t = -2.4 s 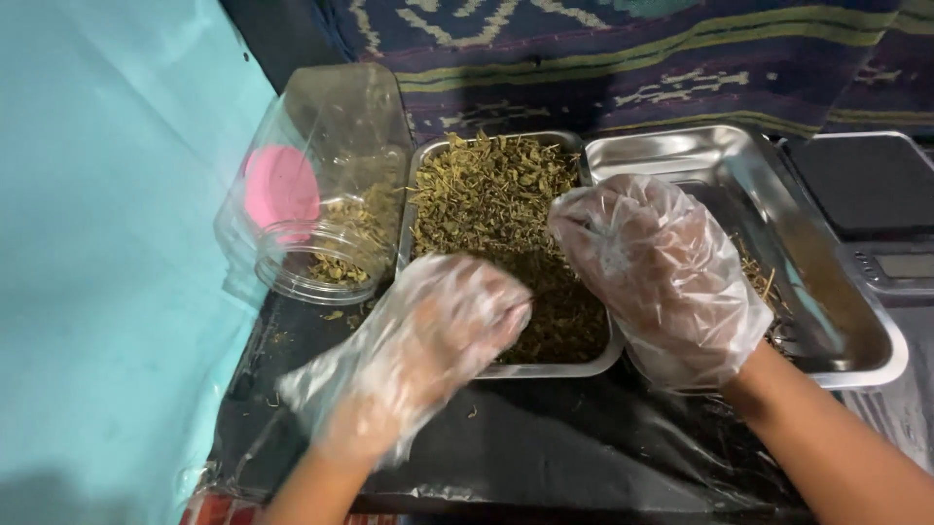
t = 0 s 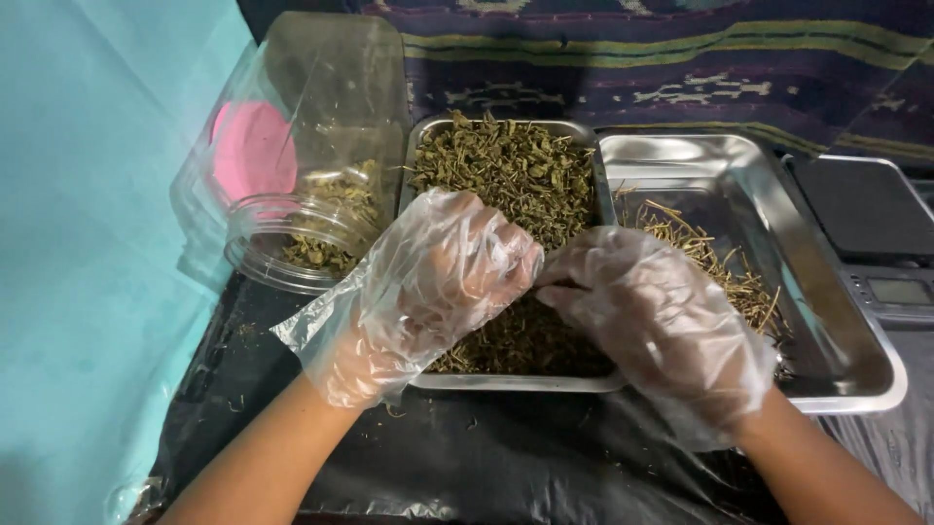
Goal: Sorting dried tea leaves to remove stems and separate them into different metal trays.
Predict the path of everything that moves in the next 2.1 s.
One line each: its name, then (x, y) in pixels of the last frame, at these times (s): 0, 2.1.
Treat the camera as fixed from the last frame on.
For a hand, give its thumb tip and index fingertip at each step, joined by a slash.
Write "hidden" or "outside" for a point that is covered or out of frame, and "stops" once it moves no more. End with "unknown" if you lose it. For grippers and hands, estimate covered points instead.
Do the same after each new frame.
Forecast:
left hand: (517, 240)/(514, 250) (489, 258)/(526, 226)
right hand: (593, 265)/(591, 255) (708, 183)/(688, 161)

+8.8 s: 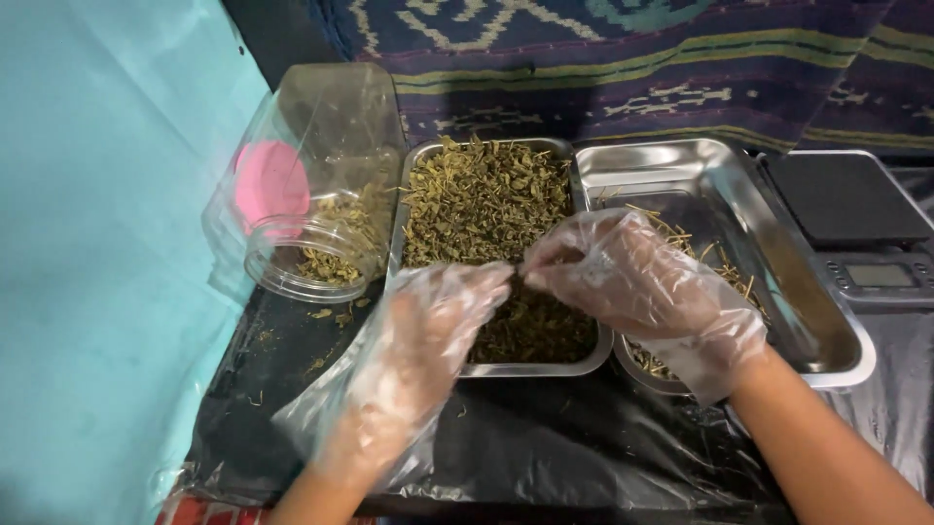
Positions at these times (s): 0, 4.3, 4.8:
left hand: (474, 305)/(494, 270) (480, 243)/(500, 217) (481, 255)/(494, 249)
right hand: (544, 285)/(525, 271) (607, 247)/(541, 267) (591, 236)/(521, 261)

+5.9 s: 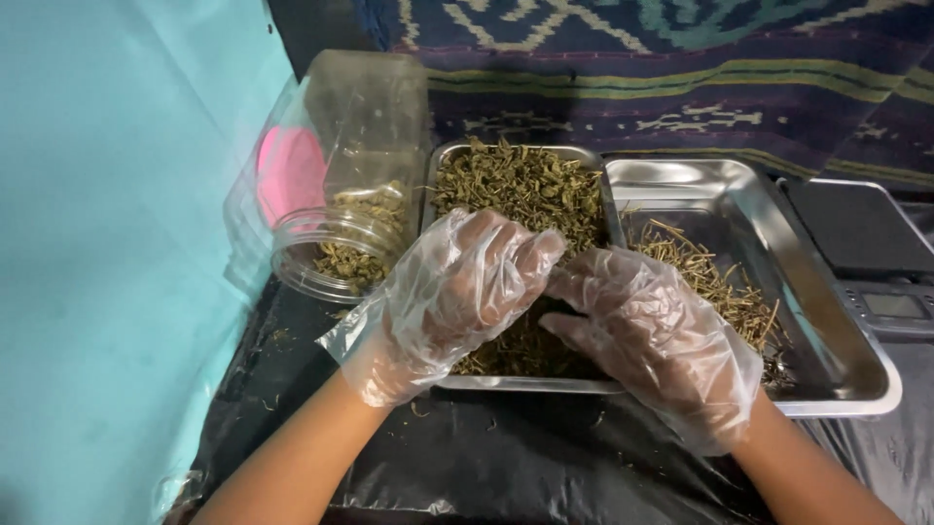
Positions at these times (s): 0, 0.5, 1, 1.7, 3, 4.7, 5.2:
left hand: (519, 231)/(552, 239) (528, 244)/(560, 242) (518, 243)/(556, 247) (533, 254)/(551, 273) (515, 243)/(560, 261) (521, 258)/(557, 255) (531, 247)/(563, 248)
right hand: (601, 293)/(575, 268) (613, 294)/(570, 282) (582, 292)/(575, 288) (738, 263)/(706, 220) (703, 239)/(637, 249) (624, 277)/(605, 260) (641, 252)/(609, 252)

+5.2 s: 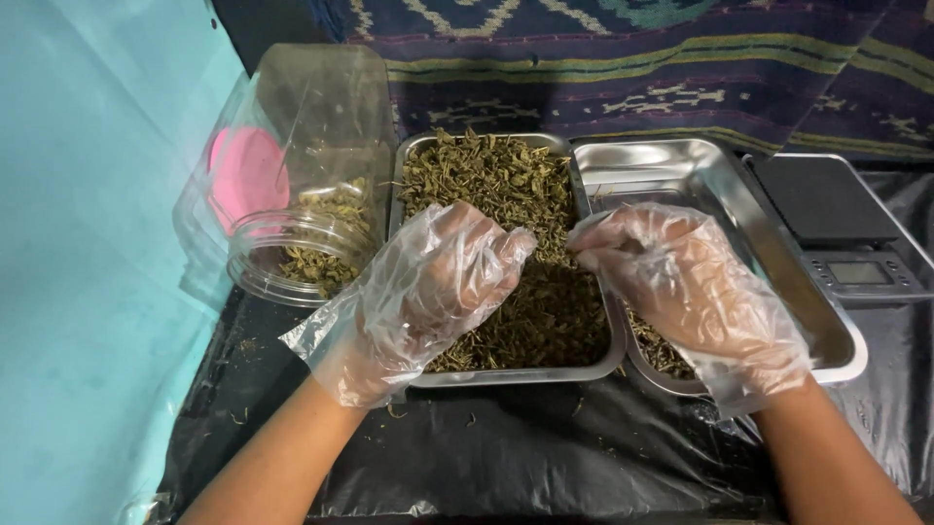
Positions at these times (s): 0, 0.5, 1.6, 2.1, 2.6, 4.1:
thin dried tea stem: hidden hidden (566, 244) (563, 265) hidden hidden
left hand: (501, 239)/(531, 238) (503, 245)/(527, 235) (491, 256)/(498, 223) (424, 223)/(461, 212) (499, 243)/(509, 232) (517, 269)/(528, 253)
right hand: (613, 237)/(581, 239) (595, 265)/(578, 236) (552, 260)/(527, 242) (619, 249)/(573, 232) (577, 254)/(519, 246) (632, 238)/(560, 259)

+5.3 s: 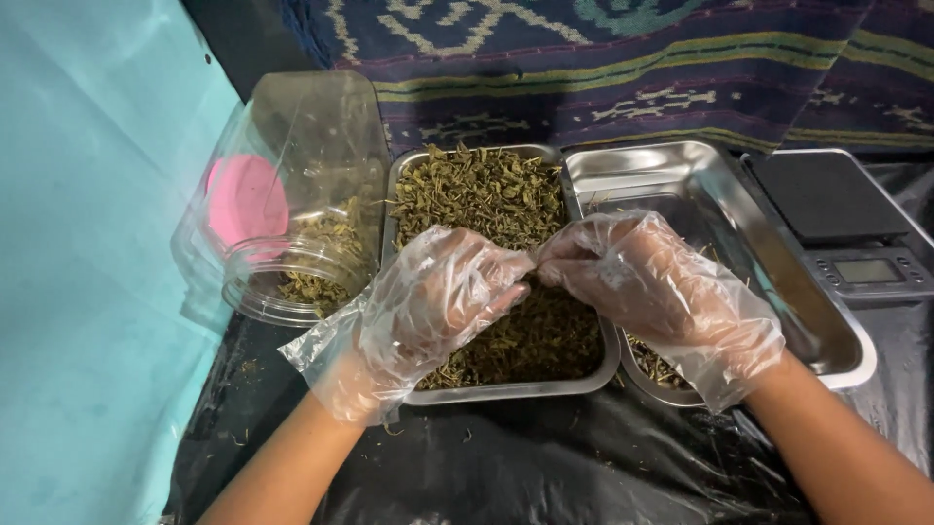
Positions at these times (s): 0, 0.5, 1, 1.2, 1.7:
pinch of dried tea leaves: (531, 273) (524, 281) (478, 279) stops
left hand: (508, 282)/(522, 252) (451, 242)/(470, 243) (488, 246)/(491, 252) (488, 247)/(490, 248) (485, 255)/(490, 250)
right hand: (550, 267)/(541, 267) (555, 281)/(537, 271) (659, 248)/(608, 224) (625, 307)/(597, 227) (744, 209)/(672, 203)

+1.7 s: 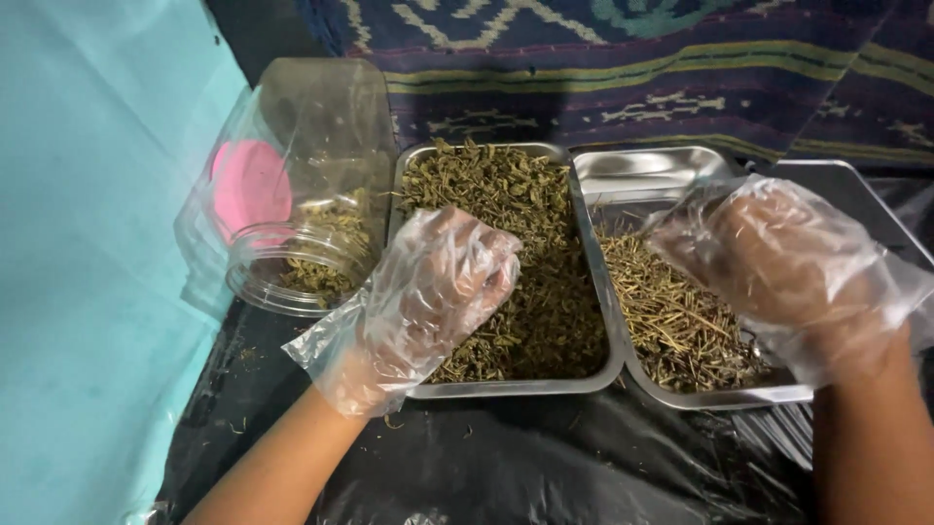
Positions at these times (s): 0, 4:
right hand: (757, 216)/(685, 208) (595, 279)/(572, 272)

